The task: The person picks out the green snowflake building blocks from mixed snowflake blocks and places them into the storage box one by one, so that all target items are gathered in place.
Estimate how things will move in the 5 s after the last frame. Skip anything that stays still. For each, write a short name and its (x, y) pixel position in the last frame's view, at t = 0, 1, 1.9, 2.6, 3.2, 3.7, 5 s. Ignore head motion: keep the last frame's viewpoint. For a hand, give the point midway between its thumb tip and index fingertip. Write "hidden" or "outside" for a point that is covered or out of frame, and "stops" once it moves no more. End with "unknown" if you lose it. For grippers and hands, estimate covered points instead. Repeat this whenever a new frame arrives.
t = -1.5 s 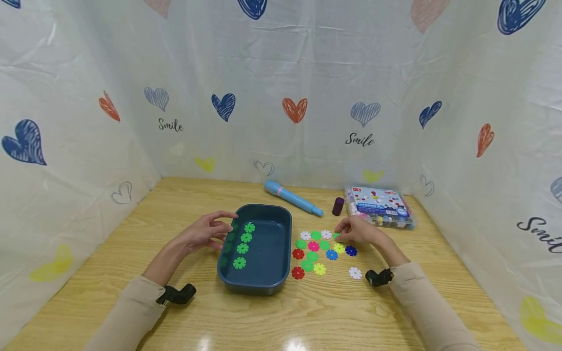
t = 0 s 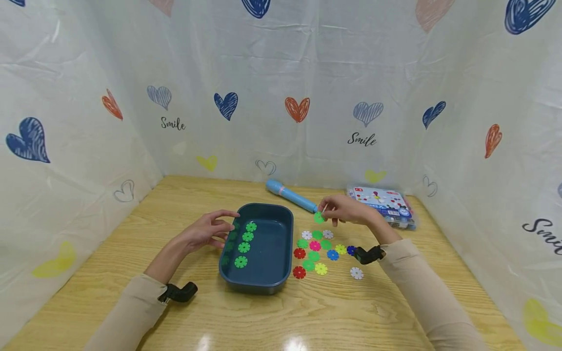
green snowflake block: (320, 217) (248, 241) (239, 270) (238, 275) stops
right hand: (319, 215) (244, 239) (234, 266) (233, 263) (280, 232) (328, 234) (324, 248)

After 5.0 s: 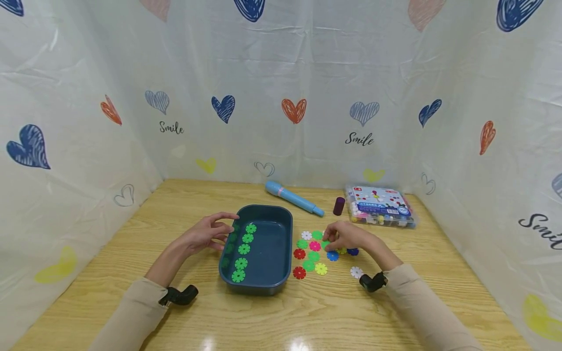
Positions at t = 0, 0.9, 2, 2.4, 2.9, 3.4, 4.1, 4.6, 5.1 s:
green snowflake block: (326, 245) (326, 243) (328, 235) (322, 225) (301, 218) (277, 217) (266, 226) (267, 229) (268, 231)
right hand: (324, 248) (324, 245) (325, 232) (318, 223) (298, 215) (272, 215) (261, 224) stops

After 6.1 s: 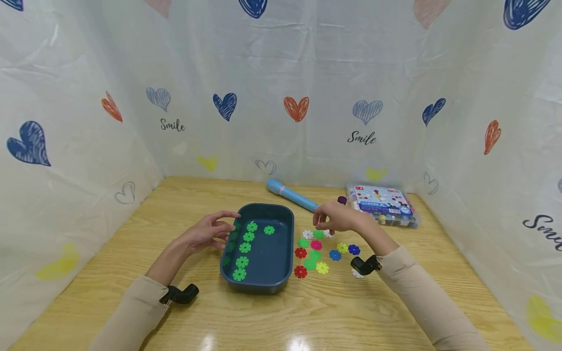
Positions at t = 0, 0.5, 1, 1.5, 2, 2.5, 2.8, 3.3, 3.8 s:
green snowflake block: (318, 234) (318, 234) (316, 234) (318, 233) (319, 229) (321, 226) (320, 218) (304, 210) (280, 214)
right hand: (314, 229) (319, 234) (315, 235) (316, 234) (316, 234) (318, 225) (315, 218) (299, 210) (275, 211)

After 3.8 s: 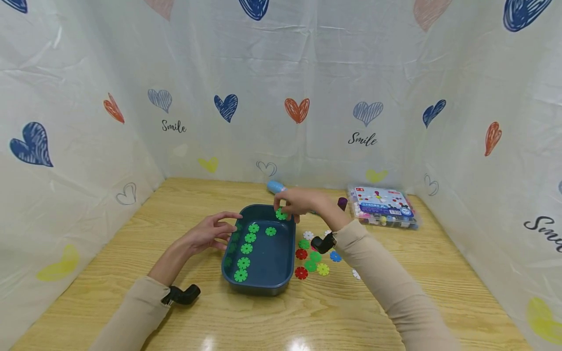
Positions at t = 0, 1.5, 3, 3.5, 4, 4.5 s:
green snowflake block: (281, 214) (265, 240) stops
right hand: (276, 212) (259, 232) (313, 259) (315, 261) (317, 259) (321, 254)

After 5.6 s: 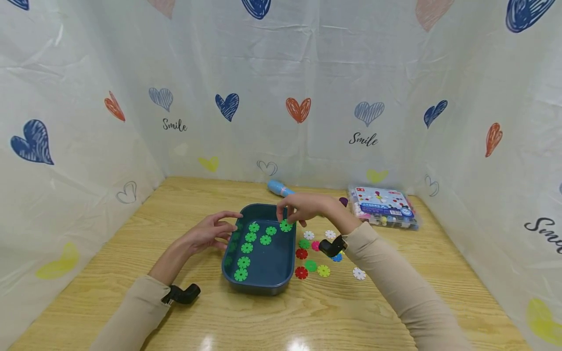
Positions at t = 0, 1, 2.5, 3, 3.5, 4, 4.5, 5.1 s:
green snowflake block: (286, 226) (262, 246) stops
right hand: (281, 224) (257, 244) (298, 226) (310, 250) (309, 266) stops

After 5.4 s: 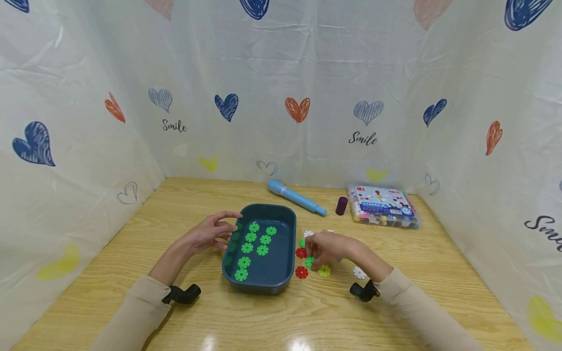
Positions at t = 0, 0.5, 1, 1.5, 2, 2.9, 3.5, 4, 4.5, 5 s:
green snowflake block: (309, 262) (314, 259) (298, 237) (277, 234) (264, 248) (261, 263) stops
right hand: (309, 265) (311, 257) (294, 235) (270, 230) (259, 246) (255, 256) (287, 223) (303, 240) (300, 245) (303, 246)

